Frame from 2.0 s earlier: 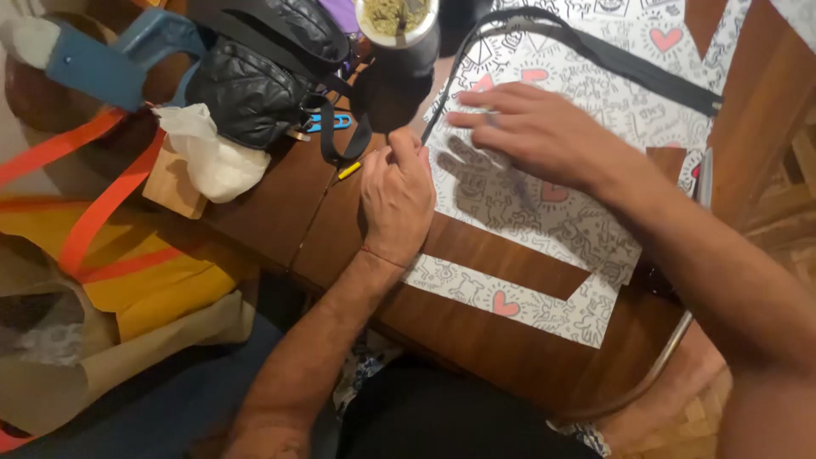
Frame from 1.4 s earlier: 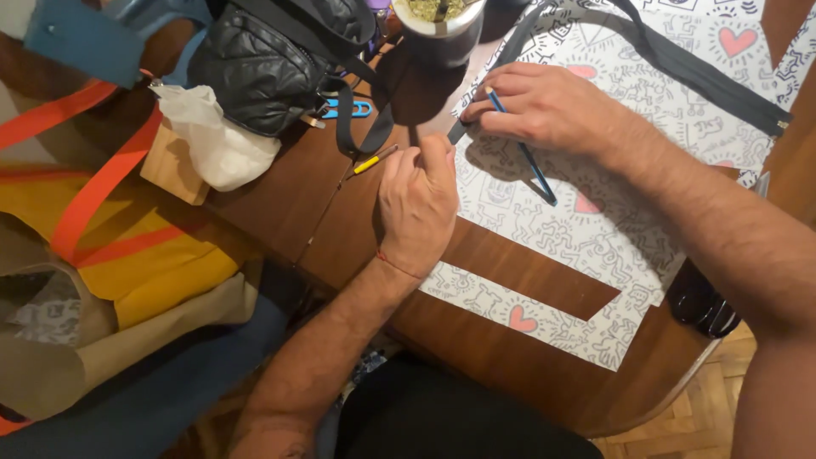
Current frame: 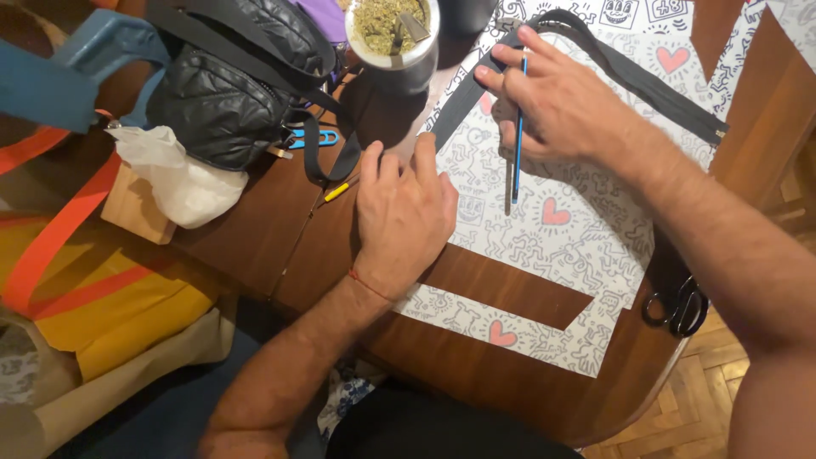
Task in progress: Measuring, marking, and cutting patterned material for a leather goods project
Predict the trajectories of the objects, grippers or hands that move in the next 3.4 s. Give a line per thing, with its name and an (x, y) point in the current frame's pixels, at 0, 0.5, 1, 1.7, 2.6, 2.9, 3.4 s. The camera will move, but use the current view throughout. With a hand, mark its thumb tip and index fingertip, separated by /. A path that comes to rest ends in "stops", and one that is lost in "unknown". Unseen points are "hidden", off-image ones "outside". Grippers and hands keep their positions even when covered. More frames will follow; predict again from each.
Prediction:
black zipper: (570, 26) (574, 20) (519, 61) (502, 80) (542, 94) (563, 97) (566, 102)
blue pencil: (519, 128) (524, 129) (556, 94) (548, 120) (635, 122) (712, 168) (686, 188)
left hand: (443, 176)/(430, 135) (473, 123)/(479, 52) (477, 117)/(478, 59) (478, 118)/(478, 56) (482, 121)/(504, 59) (485, 119)/(504, 58) (606, 114)/(524, 29)
right hand: (507, 129)/(518, 112) (505, 121)/(516, 109) (521, 71)/(526, 54) (541, 97)/(551, 99) (598, 106)/(632, 99) (682, 146)/(711, 144) (676, 161)/(667, 138)

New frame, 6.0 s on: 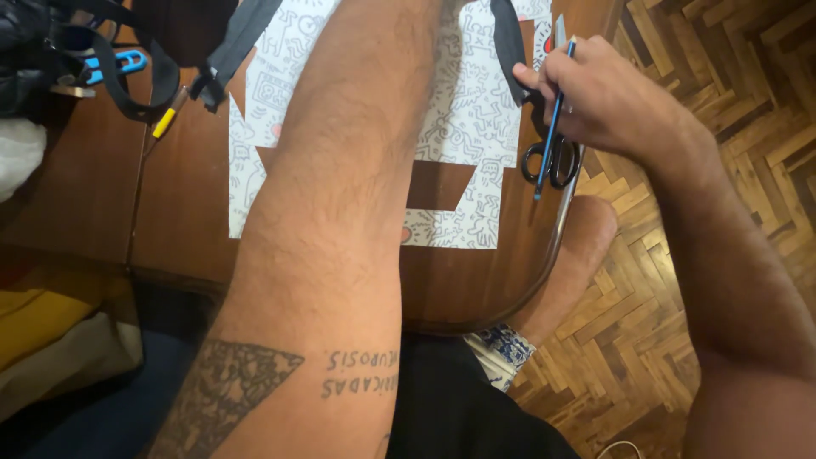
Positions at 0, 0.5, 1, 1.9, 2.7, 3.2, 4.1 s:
black zipper: (506, 38) (520, 25) outside outside outside outside outside
blue pencil: (553, 121) (565, 122) (609, 90) (588, 155) (569, 162) (538, 176) (527, 174)
right hand: (532, 92)/(562, 103) (531, 114)/(572, 103) (569, 48)/(605, 74) (568, 91)/(568, 78) (559, 112)/(582, 147) (547, 152)/(553, 152) (541, 160)/(548, 107)

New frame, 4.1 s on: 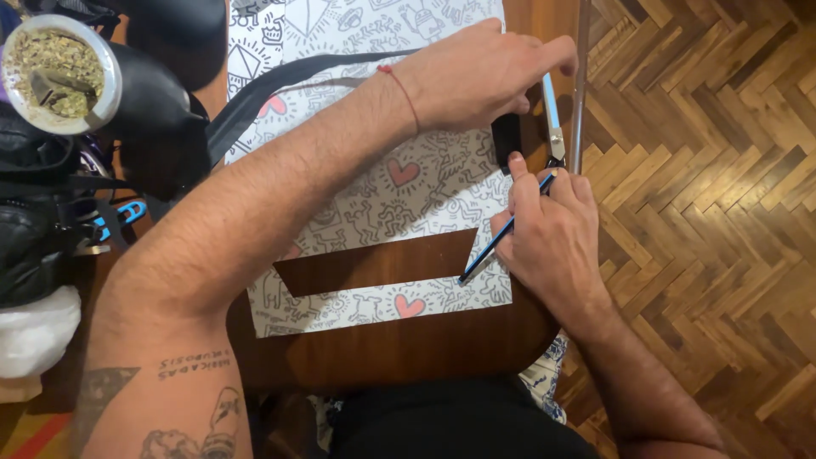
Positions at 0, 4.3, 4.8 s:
black zipper: (344, 60) outside outside
blue pencil: (507, 227) (484, 136) (483, 114)
left hand: (534, 110)/(563, 71) (462, 55)/outside unknown
right hand: (520, 208)/(514, 159) (461, 119)/(482, 111) (466, 105)/(478, 94)

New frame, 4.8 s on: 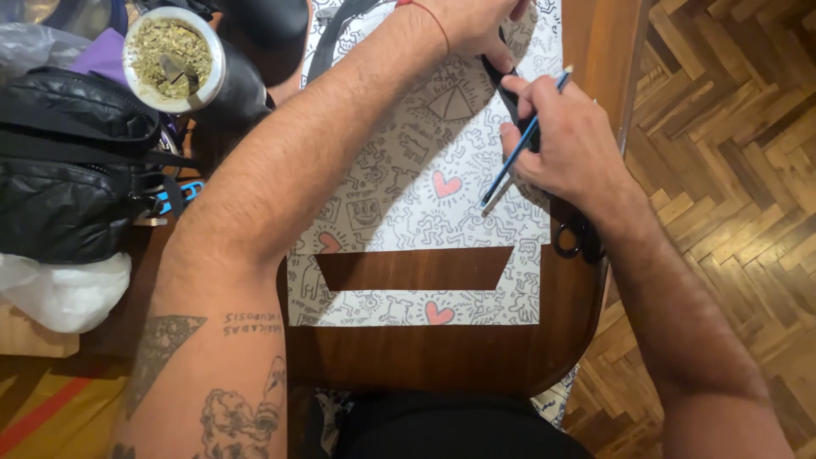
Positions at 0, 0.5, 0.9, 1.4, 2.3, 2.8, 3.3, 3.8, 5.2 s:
black zipper: (351, 10) (479, 47) (439, 43) (409, 77) (412, 77) (475, 71) (313, 104) (309, 111) (313, 104)
blue pencil: (524, 140) (506, 134) (510, 132) (512, 127) (514, 130) (376, 124) (365, 126) stops
right hand: (509, 130)/(521, 121) (504, 122)/(510, 100) (509, 119)/(512, 99) (509, 118)/(516, 97) (478, 98)/(477, 66) (370, 123)/(366, 102) (343, 115)/(346, 95) stops

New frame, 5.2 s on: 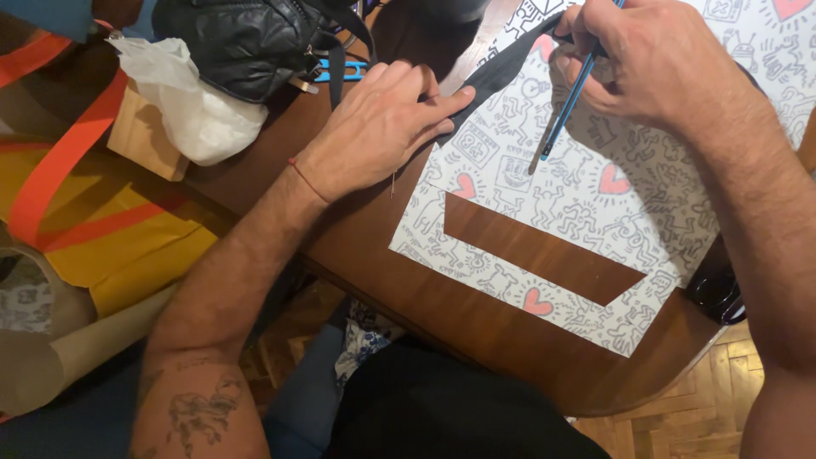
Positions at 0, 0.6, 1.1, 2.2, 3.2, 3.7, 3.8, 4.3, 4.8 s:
black zipper: (535, 36) (542, 35) (544, 37) (546, 35) (557, 34) (647, 43) stops
blue pencil: (576, 87) (583, 88) (591, 77) (588, 78) (592, 82) (684, 125) (595, 152) (539, 154) (539, 154)
left hand: (446, 122)/(469, 95) (437, 120)/(470, 87) (455, 119)/(471, 85) (473, 173)/(465, 81) (460, 161)/(454, 121) (462, 168)/(455, 119) (459, 171)/(456, 117) stops
right hand: (559, 60)/(573, 34) (558, 68)/(575, 38) (556, 72)/(601, 51) (537, 114)/(580, 36) (538, 113)/(586, 42) (627, 108)/(580, 103) (525, 137)/(499, 125) (470, 146)/(470, 143) (470, 147)/(472, 143)

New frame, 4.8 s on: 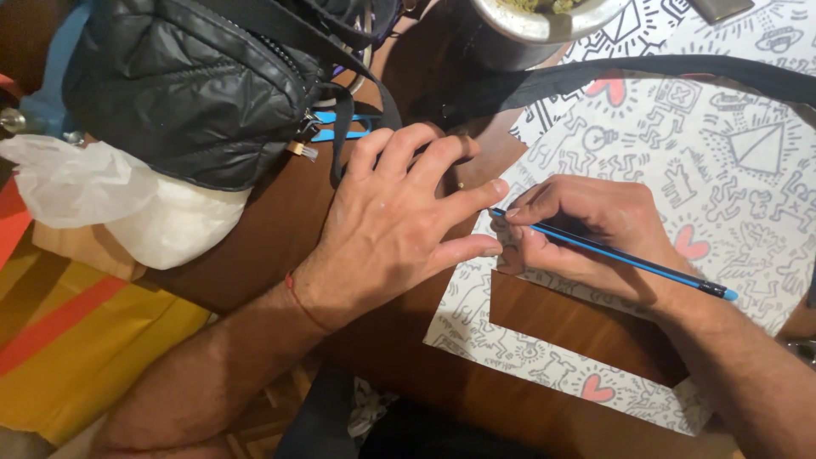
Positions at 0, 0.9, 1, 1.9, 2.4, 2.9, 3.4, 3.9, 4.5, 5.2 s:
blue pencil: (612, 254) (780, 205) outside outside outside (733, 387) hidden hidden outside hidden
yellow measuring tape: hidden hidden hidden hidden hidden (689, 345) (689, 345) (687, 339) outside hidden
left hand: (496, 247)/(498, 188) (507, 270)/(499, 195) (509, 288)/(497, 210) outside (443, 367)/(433, 360) outside/(703, 457) (498, 351)/(523, 349) (679, 448)/(692, 441) outside outside
right hand: (516, 238)/(516, 228) (703, 174)/(694, 163) (814, 227)/(774, 183) outside outside (748, 376)/(753, 377) (548, 300)/(554, 290) (568, 297)/(564, 296) outside unknown

